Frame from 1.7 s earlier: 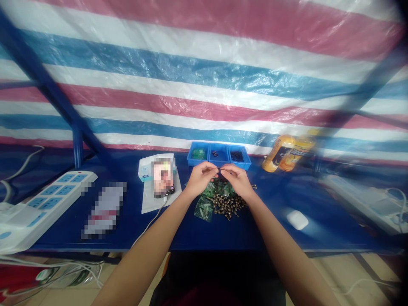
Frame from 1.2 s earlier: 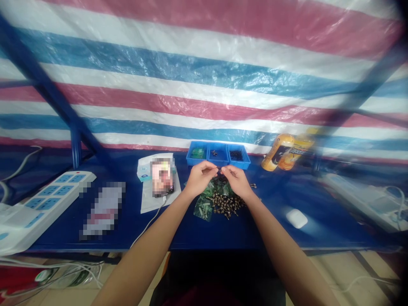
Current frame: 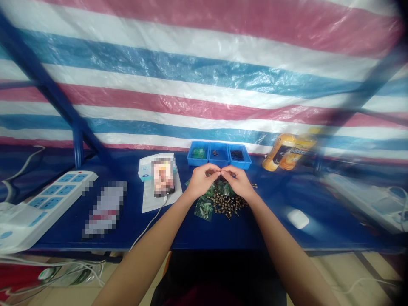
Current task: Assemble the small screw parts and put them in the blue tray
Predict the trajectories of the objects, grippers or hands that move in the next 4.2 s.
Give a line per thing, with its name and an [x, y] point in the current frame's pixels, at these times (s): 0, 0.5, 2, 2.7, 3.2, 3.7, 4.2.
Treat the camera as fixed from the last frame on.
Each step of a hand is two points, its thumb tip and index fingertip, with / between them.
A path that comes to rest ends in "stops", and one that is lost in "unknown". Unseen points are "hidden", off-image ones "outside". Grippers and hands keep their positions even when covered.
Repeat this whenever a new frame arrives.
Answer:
small dark screw part: [221, 171] [222, 171] [230, 168] hidden hidden hidden hidden
right hand: [222, 173]/[220, 174] [224, 171]/[224, 175] [230, 166]/[232, 175] [226, 179]/[227, 179] [229, 168]/[235, 177] [224, 170]/[226, 179] [233, 165]/[234, 175]

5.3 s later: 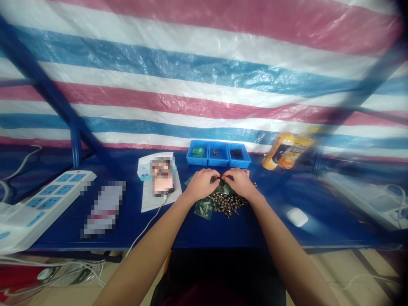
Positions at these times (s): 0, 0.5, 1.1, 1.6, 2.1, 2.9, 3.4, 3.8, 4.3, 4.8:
small dark screw part: [222, 178] [222, 173] [221, 172] [236, 161] hidden hidden hidden hidden hidden hidden
small dark screw part: hidden hidden hidden hidden [222, 178] [221, 172] [223, 166] [228, 167] [233, 161] hidden
left hand: [218, 181]/[221, 180] [222, 179]/[222, 177] [222, 175]/[222, 177] [218, 173]/[220, 171] [214, 173]/[217, 172] [217, 174]/[218, 172] [215, 172]/[218, 172] [215, 172]/[218, 173] [216, 173]/[219, 174] [217, 172]/[217, 177]
right hand: [224, 177]/[222, 181] [224, 171]/[222, 173] [222, 171]/[225, 178] [236, 161]/[240, 160] [223, 179]/[220, 178] [224, 173]/[222, 175] [227, 171]/[221, 168] [229, 166]/[234, 176] [232, 163]/[234, 162] [220, 175]/[219, 174]

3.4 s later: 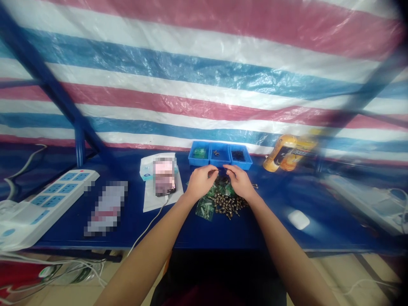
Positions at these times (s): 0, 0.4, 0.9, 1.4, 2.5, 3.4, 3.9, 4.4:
small dark screw part: [224, 167] [230, 168] [235, 162] hidden hidden hidden hidden hidden
right hand: [228, 172]/[222, 169] [230, 167]/[236, 177] [234, 164]/[236, 163] [221, 176]/[221, 175] [225, 178]/[224, 178] [227, 179]/[225, 179] [227, 172]/[226, 172] [224, 173]/[221, 170]

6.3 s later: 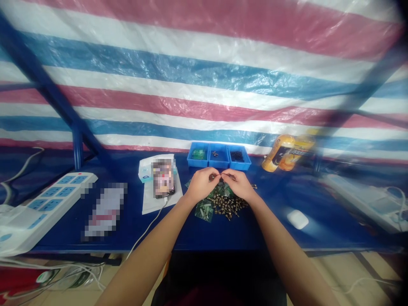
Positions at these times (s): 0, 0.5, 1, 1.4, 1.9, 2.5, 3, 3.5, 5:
small dark screw part: [221, 174] [221, 172] [221, 173] [222, 173] [236, 162] hidden hidden hidden hidden
small brass screw part: hidden [254, 187] [254, 187] [254, 187] [253, 185] [252, 184] [244, 181] [245, 182] [219, 173]
right hand: [223, 176]/[221, 179] [221, 175]/[222, 185] [223, 175]/[224, 181] [223, 173]/[225, 181] [237, 163]/[236, 164] [253, 182]/[254, 183] [246, 182]/[245, 182] [246, 182]/[244, 182] [219, 172]/[219, 172]

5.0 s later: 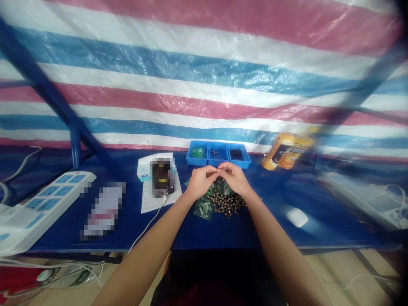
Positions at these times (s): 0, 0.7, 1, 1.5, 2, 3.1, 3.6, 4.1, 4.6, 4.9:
small brass screw part: [218, 171] [223, 164] [228, 162] hidden hidden hidden hidden hidden hidden hidden
small dark screw part: hidden hidden hidden [216, 170] [217, 171] [217, 171] [219, 170] [220, 170] [227, 159] hidden
left hand: [219, 173]/[220, 173] [217, 171]/[217, 172] [217, 172]/[217, 173] [216, 170]/[215, 175] [216, 170]/[214, 178] [217, 174]/[217, 172] stops
right hand: [218, 170]/[219, 170] [228, 161]/[227, 164] [228, 160]/[228, 166] [217, 174]/[214, 169] [218, 175]/[215, 175] [218, 170]/[218, 171] [219, 169]/[218, 173] [219, 169]/[220, 173] [228, 160]/[226, 159] [219, 177]/[220, 174]

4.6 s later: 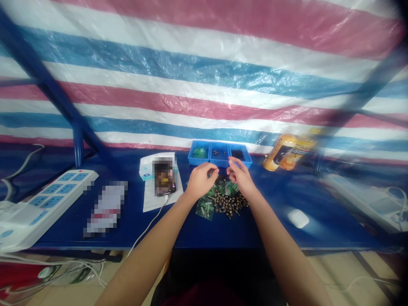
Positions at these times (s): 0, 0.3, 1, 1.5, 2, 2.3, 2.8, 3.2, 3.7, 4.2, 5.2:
small dark screw part: hidden hidden hidden [221, 177] [223, 171] [219, 171] [219, 170] [220, 170] [234, 160] hidden hidden
right hand: [229, 161]/[227, 160] [220, 177]/[222, 174] [221, 179]/[219, 179] [223, 178]/[220, 180] [225, 172]/[221, 173] [221, 171]/[219, 171] [219, 170]/[221, 172] [220, 168]/[221, 176] [235, 158]/[234, 165] [227, 175]/[223, 173] [225, 177]/[225, 179]

